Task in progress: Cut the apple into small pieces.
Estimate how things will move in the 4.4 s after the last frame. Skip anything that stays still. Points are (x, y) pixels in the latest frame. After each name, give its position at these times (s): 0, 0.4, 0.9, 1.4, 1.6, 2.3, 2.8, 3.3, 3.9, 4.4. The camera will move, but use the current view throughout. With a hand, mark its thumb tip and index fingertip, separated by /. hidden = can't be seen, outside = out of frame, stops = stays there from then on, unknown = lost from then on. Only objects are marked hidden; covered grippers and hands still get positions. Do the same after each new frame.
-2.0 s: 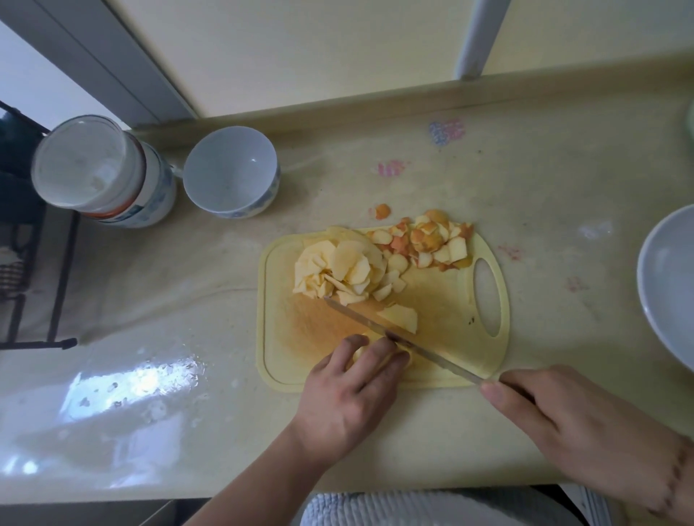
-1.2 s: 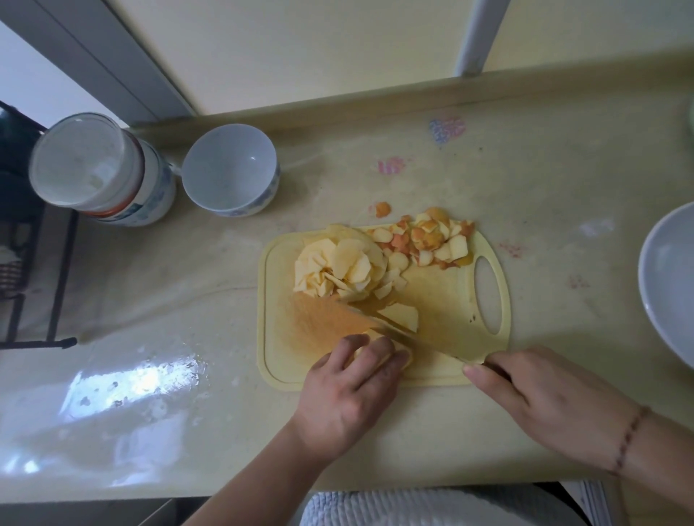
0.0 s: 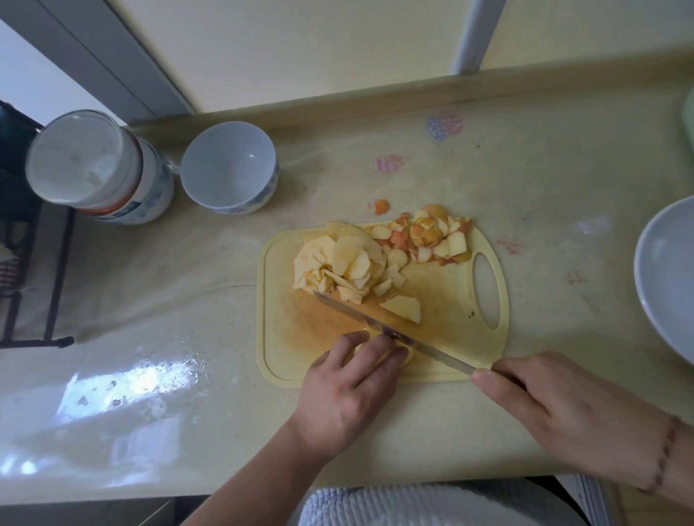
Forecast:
steel cleaver with wooden handle: (410, 341) (392, 334) (406, 331) (406, 335) (402, 333) (410, 330) (414, 338) (395, 334) (409, 337) (412, 341)
left hand: (391, 365)/(396, 346) (392, 364)/(398, 343) (386, 351)/(390, 333) (386, 353)/(392, 334) (386, 353)/(390, 333) stops
right hand: (478, 375)/(536, 403) (453, 360)/(501, 392) (470, 372)/(521, 406) (474, 372)/(528, 409) (471, 375)/(526, 412) (473, 367)/(525, 402) (482, 374)/(540, 403) (451, 360)/(490, 403) (478, 376)/(531, 408) (483, 377)/(539, 403)

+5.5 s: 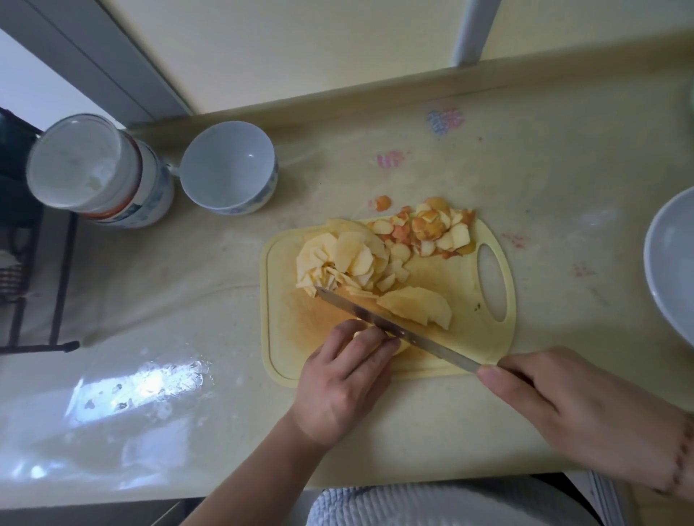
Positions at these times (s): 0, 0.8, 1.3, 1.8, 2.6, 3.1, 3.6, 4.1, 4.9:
steel cleaver with wooden handle: (412, 337) (402, 332) (405, 336) (391, 334) (394, 336) (402, 335) (405, 338) (393, 334) (414, 325)
left hand: (386, 354)/(388, 335) (388, 355)/(390, 335) (388, 355)/(389, 334) (386, 354)/(388, 333) (387, 356)/(388, 335) (387, 356)/(388, 335) (384, 354)/(386, 336) (386, 354)/(387, 336) (321, 298)/(319, 297)
right hand: (483, 367)/(540, 400) (469, 360)/(529, 392) (475, 364)/(535, 398) (451, 358)/(499, 393) (463, 364)/(523, 394) (470, 361)/(529, 389) (478, 360)/(538, 383) (454, 348)/(500, 382) (488, 356)/(546, 381)

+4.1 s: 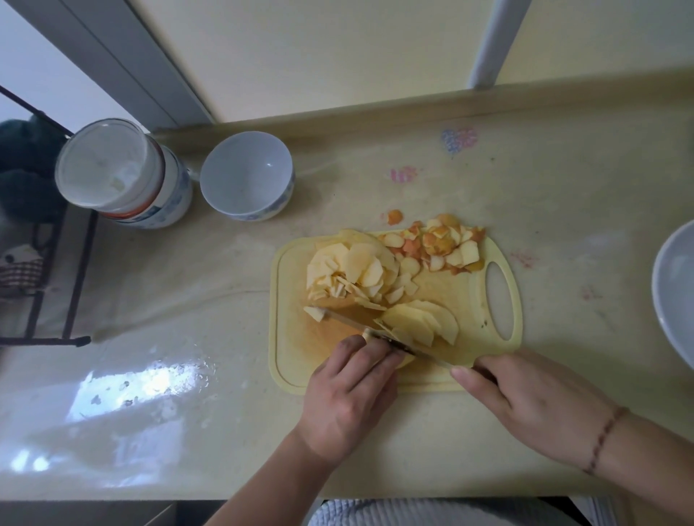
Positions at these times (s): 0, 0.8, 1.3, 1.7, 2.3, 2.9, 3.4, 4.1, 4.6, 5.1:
steel cleaver with wooden handle: (401, 346) (422, 339) (407, 354) (402, 353) (400, 335) (386, 345) (398, 348) (389, 335) (388, 351) (387, 350)
small apple sliver: (314, 313) (319, 299) (323, 299) (323, 299) hidden hidden hidden hidden hidden hidden
left hand: (392, 366)/(393, 347) (330, 307)/(328, 305) (392, 367)/(390, 356) (391, 365)/(390, 351) (390, 366)/(387, 353) (392, 366)/(389, 350) (389, 365)/(385, 353) stops
right hand: (462, 364)/(506, 400) (496, 373)/(552, 402) (484, 383)/(539, 408) (474, 383)/(535, 410) (467, 366)/(525, 400) (447, 369)/(500, 403) (466, 382)/(528, 410) (452, 360)/(512, 397) (451, 377)/(507, 411) (454, 379)/(516, 407)

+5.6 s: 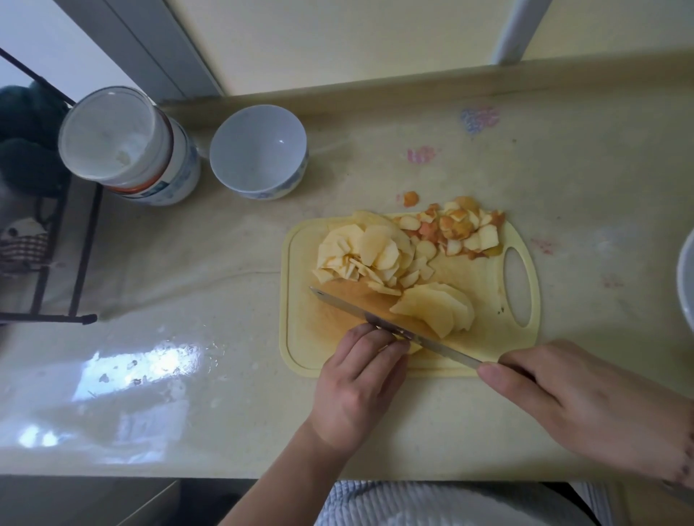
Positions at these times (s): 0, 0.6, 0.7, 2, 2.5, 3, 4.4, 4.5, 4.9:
steel cleaver with wooden handle: (410, 336) (400, 314) (402, 320) (404, 339) (401, 342) (388, 326) (385, 316) (389, 329) (384, 349)
right hand: (487, 365)/(546, 394) (465, 332)/(515, 375) (470, 345)/(528, 383) (482, 372)/(542, 400) (483, 373)/(543, 401) (453, 347)/(507, 381) (449, 350)/(500, 387) (457, 366)/(514, 400) (464, 388)/(524, 416)

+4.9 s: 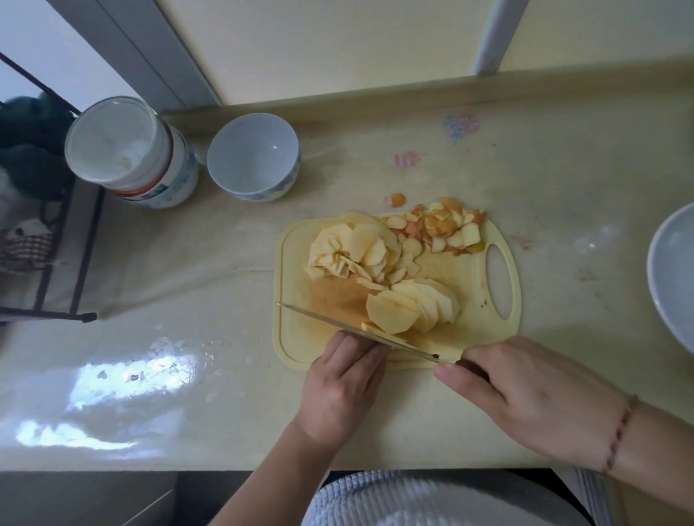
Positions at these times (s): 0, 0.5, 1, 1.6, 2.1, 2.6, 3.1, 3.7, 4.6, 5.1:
steel cleaver with wooden handle: (369, 335) (364, 331) (361, 301) (356, 334) (359, 330) (349, 326) (370, 297) (385, 332) (458, 329) (491, 341)
peeled apple chunk: (380, 338) (378, 339) (382, 337) (376, 343) (377, 343) (377, 343) (386, 339) (355, 346) stops
stack of thin apple slices: (414, 306) (414, 306) (414, 306) (414, 306) (414, 306) (414, 306) (414, 306) (414, 306) (439, 281) (452, 287)
left hand: (382, 348)/(382, 337) (383, 346)/(381, 335) (382, 347)/(382, 337) (381, 350)/(382, 341) (382, 350)/(380, 344) (383, 350)/(383, 341) (389, 350)/(384, 337) (389, 353)/(374, 322) (438, 292)/(435, 285) (440, 263)/(430, 249)
right hand: (441, 365)/(501, 395) (426, 357)/(482, 392) (422, 325)/(476, 365) (417, 357)/(470, 389) (423, 360)/(483, 390) (402, 348)/(452, 378) (436, 323)/(478, 355) (458, 387)/(472, 356) (507, 368)/(512, 322) (563, 377)/(573, 335)

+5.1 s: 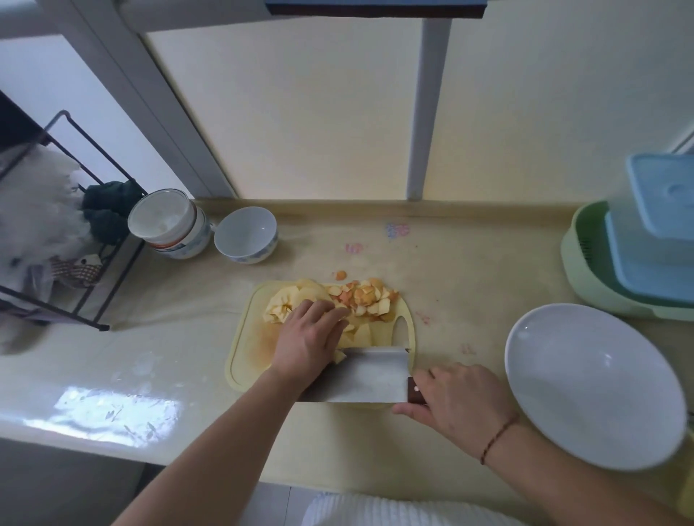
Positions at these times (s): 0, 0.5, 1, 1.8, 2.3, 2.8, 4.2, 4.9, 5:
steel cleaver with wooden handle: (358, 375) (353, 383) (359, 386) (411, 390) (281, 362) (265, 364) (262, 359) (256, 357) (255, 358)
peeled apple chunk: (272, 369) (272, 369) (272, 369) (272, 369) (258, 353) stops
stack of thin apple slices: (351, 338) (337, 344) (319, 343) stops
left hand: (344, 320)/(344, 310) (331, 333)/(325, 309) (395, 334)/(397, 336) (294, 275)/(294, 275) (271, 360)/(265, 368) (266, 365)/(272, 363) (266, 363)/(270, 362) stops
right hand: (391, 403)/(424, 384) (394, 403)/(435, 398) (391, 407)/(427, 393) (449, 438)/(485, 465) (300, 391)/(340, 418) (288, 385)/(317, 419) (283, 379)/(316, 414) (276, 378)/(313, 416) (276, 382)/(311, 417)

